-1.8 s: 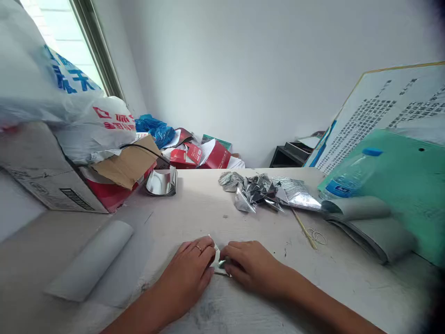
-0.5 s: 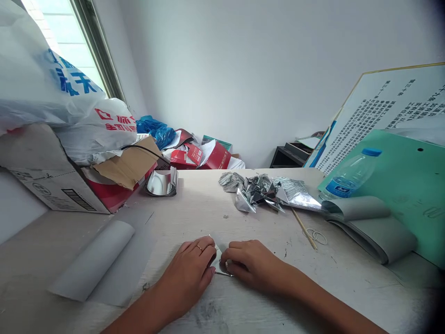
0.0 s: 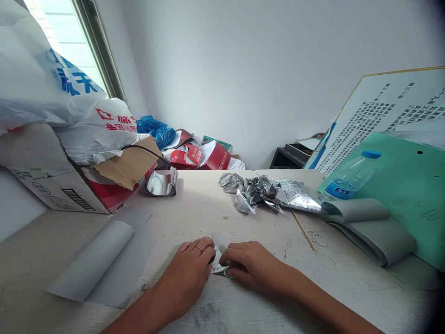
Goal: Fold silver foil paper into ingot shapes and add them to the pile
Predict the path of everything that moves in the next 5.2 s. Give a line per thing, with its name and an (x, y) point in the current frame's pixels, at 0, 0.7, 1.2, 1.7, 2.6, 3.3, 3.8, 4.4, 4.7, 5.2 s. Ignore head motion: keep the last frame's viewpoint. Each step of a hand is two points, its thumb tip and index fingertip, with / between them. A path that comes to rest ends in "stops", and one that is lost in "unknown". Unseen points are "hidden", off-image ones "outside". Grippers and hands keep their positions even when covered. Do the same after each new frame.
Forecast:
right hand: (229, 271)/(220, 266) (230, 275)/(220, 273) (226, 268)/(221, 272) (220, 262)/(221, 265) (226, 270)/(222, 268) (224, 265)/(227, 268) (228, 265)/(225, 262) (222, 266)/(227, 260) (221, 271)/(227, 260) (220, 277)/(225, 261)

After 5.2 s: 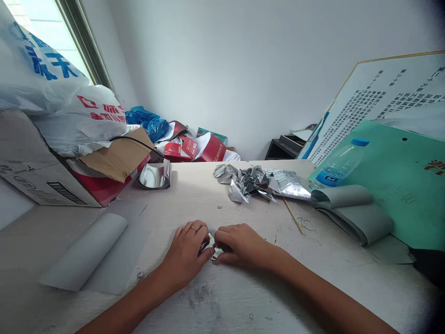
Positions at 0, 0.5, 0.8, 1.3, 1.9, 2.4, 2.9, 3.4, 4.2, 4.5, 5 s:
left hand: (208, 247)/(206, 246) (207, 247)/(208, 246) (207, 248)/(208, 246) (207, 248)/(207, 246) (206, 250)/(208, 245) (206, 249)/(212, 236) (201, 256)/(207, 248) (200, 249)/(203, 254) (199, 247)/(202, 248) (199, 249)/(201, 253) (200, 250)/(200, 253)
right hand: (214, 264)/(220, 249) (221, 261)/(220, 249) (224, 263)/(223, 252) (223, 267)/(222, 252) (218, 262)/(212, 246) (218, 261)/(209, 245) (217, 257)/(208, 247) (215, 250)/(212, 248) (217, 250)/(216, 247) stops

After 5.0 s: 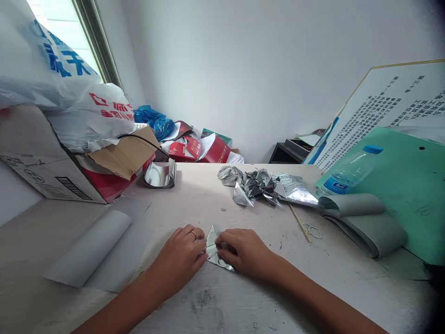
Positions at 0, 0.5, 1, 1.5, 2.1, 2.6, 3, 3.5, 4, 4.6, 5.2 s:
right hand: (222, 254)/(219, 251) (222, 254)/(220, 250) (222, 254)/(221, 252) (222, 262)/(220, 252) stops

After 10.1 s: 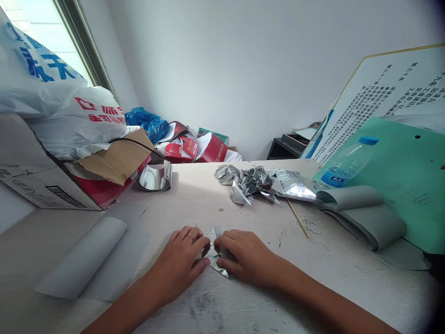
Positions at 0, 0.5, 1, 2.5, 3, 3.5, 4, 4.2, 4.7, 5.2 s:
folded silver foil paper: (213, 253) (213, 253) (212, 253) (214, 264) stops
left hand: (205, 258)/(210, 252) (203, 256)/(211, 250) (203, 258)/(208, 255) (210, 262)/(209, 258) (213, 264)/(213, 259) (212, 263)/(215, 258) stops
right hand: (219, 264)/(217, 251) (220, 265)/(216, 250) (221, 263)/(215, 251) (223, 238)/(222, 227) (221, 255)/(216, 235) (216, 256)/(213, 242) (218, 257)/(211, 246) (218, 257)/(212, 249) (220, 255)/(212, 250) (222, 252)/(214, 253)

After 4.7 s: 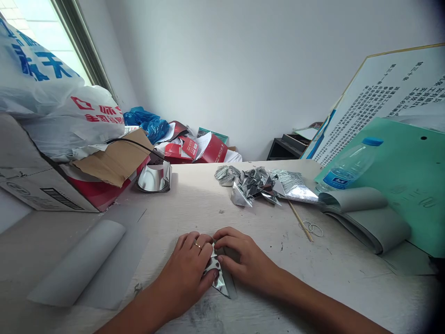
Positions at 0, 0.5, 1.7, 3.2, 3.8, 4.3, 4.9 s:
folded silver foil paper: (214, 267) (214, 267) (214, 268) (219, 273) stops
left hand: (210, 266)/(216, 258) (210, 267)/(216, 256) (209, 268)/(214, 260) (214, 274)/(219, 261) stops
right hand: (221, 259)/(212, 253) (222, 256)/(214, 257) (224, 252)/(216, 251) (226, 242)/(218, 241) (220, 251)/(209, 248) (221, 248)/(213, 248) (222, 251)/(207, 240)

